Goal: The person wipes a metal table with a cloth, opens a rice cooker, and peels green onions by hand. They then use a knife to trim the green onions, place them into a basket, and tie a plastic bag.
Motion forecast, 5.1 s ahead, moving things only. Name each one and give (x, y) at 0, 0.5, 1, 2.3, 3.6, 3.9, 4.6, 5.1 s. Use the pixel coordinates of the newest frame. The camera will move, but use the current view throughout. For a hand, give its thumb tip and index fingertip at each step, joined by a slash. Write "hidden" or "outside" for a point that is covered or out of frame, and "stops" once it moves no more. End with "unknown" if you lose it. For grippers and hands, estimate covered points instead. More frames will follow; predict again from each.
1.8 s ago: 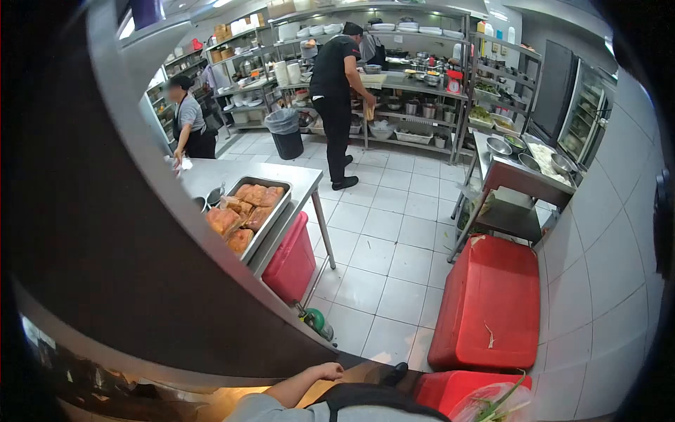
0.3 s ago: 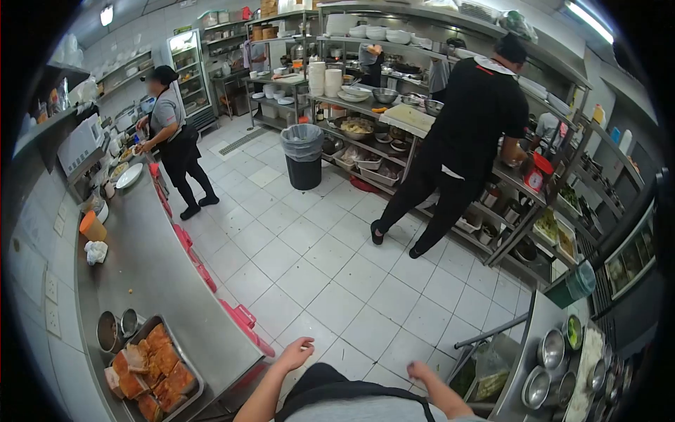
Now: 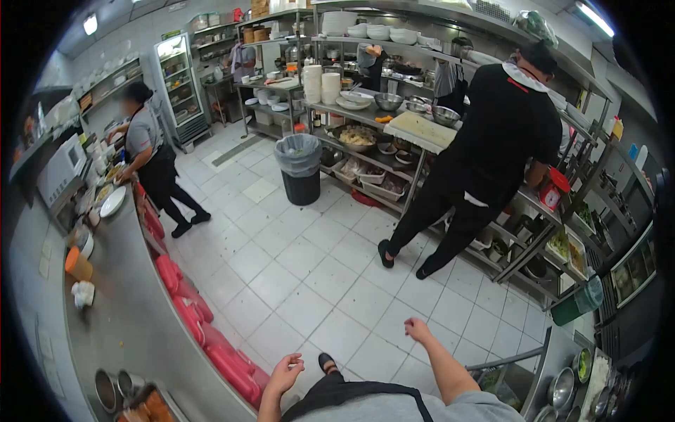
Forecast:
cleaver with wooden handle: hidden hidden hidden hidden (243, 214) (248, 268) outside outside
left hand: (301, 363)/(299, 353) (290, 239)/(288, 234) (267, 221)/(264, 221) (293, 219)/(290, 226) (328, 305)/(328, 312) (368, 283)/(369, 285) (425, 354)/(426, 357) (419, 419)/(419, 421)
right hand: (406, 326)/(405, 323) (396, 294)/(397, 297) (334, 188)/(336, 188) (351, 178)/(354, 180) (264, 218)/(265, 220) (258, 241)/(255, 244) (319, 420)/(321, 414) outside

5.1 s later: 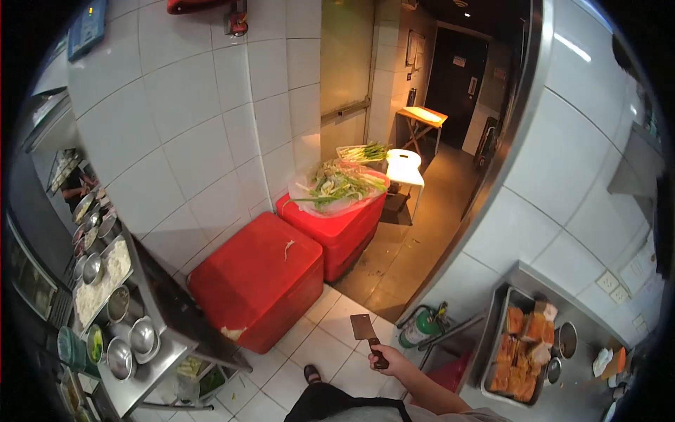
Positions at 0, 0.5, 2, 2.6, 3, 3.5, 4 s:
cleaver with wooden handle: (368, 337) (396, 275) hidden (391, 128) (365, 149) (358, 167) (355, 172)
left hand: (271, 420)/(271, 415) (267, 296)/(265, 293) (385, 182)/(383, 185) (383, 173)/(379, 174) stops
right hand: (373, 347)/(374, 349) (396, 281)/(398, 283) (449, 182)/(450, 183) (400, 130)/(396, 131) (372, 145)/(371, 147) (367, 161)/(363, 161) (366, 166)/(360, 168)

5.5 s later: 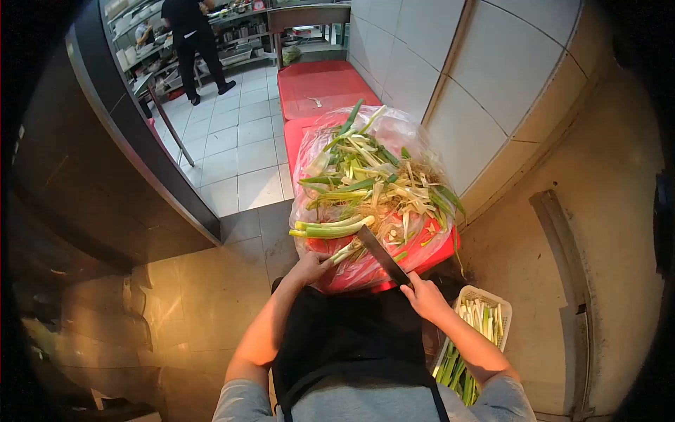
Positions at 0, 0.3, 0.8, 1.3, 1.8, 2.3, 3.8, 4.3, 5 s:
cleaver with wooden handle: (387, 261) (383, 260) (375, 253) (383, 257) (413, 244) (400, 248) (385, 262) stops
pale yellow-green onion stalk: (342, 253) (342, 253) (340, 252) (334, 256) (346, 250) (337, 246) (343, 259) (323, 249) (329, 233)
long green onion stalk: (329, 224) (329, 224) (329, 224) (329, 224) (329, 224) (342, 219) (323, 224) (323, 224) (340, 239)
left hand: (333, 262)/(335, 260) (331, 260)/(332, 259) (331, 258)/(329, 261) (321, 262)/(317, 264) (335, 262)/(331, 256) (337, 224)/(335, 219) (329, 269)/(334, 260) (311, 264)/(318, 249) (323, 254)/(314, 243)
right hand: (404, 287)/(411, 282) (402, 287)/(410, 281) (395, 279)/(402, 272) (397, 278)/(404, 275) (422, 269)/(427, 252) (415, 276)/(419, 261) (405, 289)/(413, 282) (406, 281)/(406, 274) (403, 288)/(405, 279)

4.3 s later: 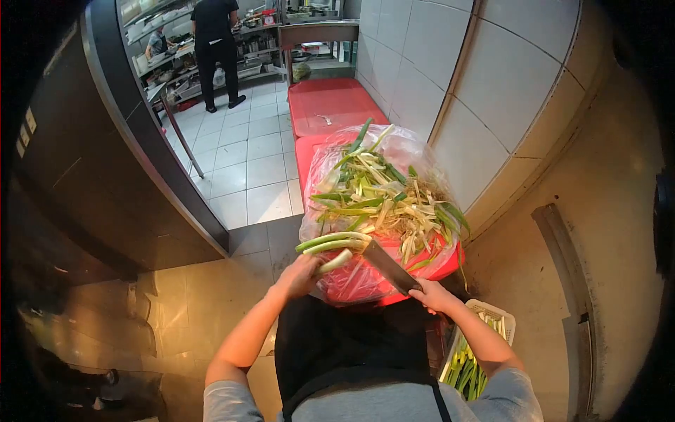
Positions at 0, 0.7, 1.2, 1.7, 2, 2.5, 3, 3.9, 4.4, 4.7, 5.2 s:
cleaver with wooden handle: (394, 271) (396, 273) (390, 283) (382, 275) (375, 265) (427, 216) (418, 197) stops
pale yellow-green onion stalk: (333, 263) (339, 247) (338, 276) (338, 278) (338, 278) (288, 263) (326, 246) (376, 226) (381, 230) (380, 258) (402, 259)
long green onion stalk: (333, 238) (350, 253) (348, 280) (348, 279) (348, 280) (302, 263) (342, 249) (348, 238) hidden hidden hidden
left hand: (322, 276)/(328, 262) (333, 267)/(325, 256) (338, 301)/(323, 291) (337, 301)/(325, 290) (338, 302)/(327, 291) (298, 290)/(295, 279) (340, 269)/(333, 263) (378, 246)/(375, 245) (385, 243)/(383, 236) (377, 240)/(378, 235) (339, 175)/(343, 177)
right hand: (412, 293)/(412, 287) (409, 300)/(411, 291) (402, 309)/(409, 303) (396, 300)/(405, 297) (386, 289)/(395, 287) (435, 242)/(441, 229) (370, 245)/(369, 239) (375, 260)/(380, 240) (384, 258)/(387, 246) (383, 266)/(385, 255) (412, 279)/(413, 274)

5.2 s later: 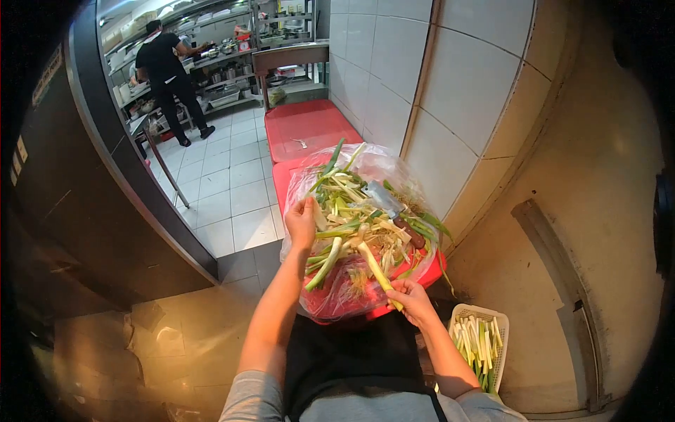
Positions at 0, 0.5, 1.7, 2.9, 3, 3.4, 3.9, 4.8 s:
pale yellow-green onion stalk: (378, 272) (373, 262) (375, 279) (469, 328) hidden hidden hidden hidden
long green onion stalk: hidden hidden hidden (331, 251) (326, 246) (329, 233) (351, 235) (352, 277)
left hand: (310, 198)/(314, 199) (364, 241)/(365, 234) (341, 225)/(337, 215) (325, 268)/(321, 254) (322, 261)/(318, 252) (322, 248)/(335, 245) (353, 265)/(357, 251) (332, 229)/(333, 234)
right hand: (389, 291)/(390, 286) (384, 279)/(383, 275) (387, 278)/(383, 275) (466, 337)/(480, 325) (451, 316)/(460, 303) (334, 276)/(331, 275) (363, 269)/(362, 269) (366, 293)/(368, 293)

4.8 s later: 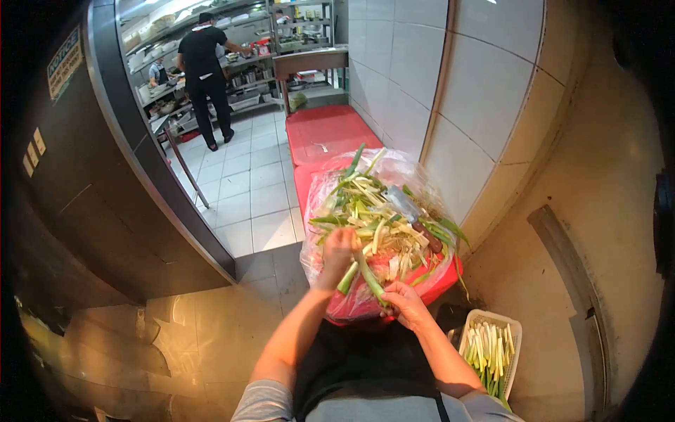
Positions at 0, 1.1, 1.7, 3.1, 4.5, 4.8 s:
long green onion stalk: (370, 277) (396, 270) (403, 275) (407, 259) (496, 356) hidden
thick green onion stalk: (350, 274) (350, 274) (350, 274) (350, 274) (362, 256) (376, 253)
left hand: (352, 231)/(353, 236) (371, 239)/(377, 237) (391, 275)/(400, 265) (388, 246)/(385, 234) (352, 273)/(348, 267) (368, 270)/(369, 272)
right hand: (383, 294)/(385, 293) (417, 294)/(404, 292) (418, 288)/(419, 274) (424, 291)/(428, 274) (499, 364)/(508, 359) (450, 315)/(453, 310)

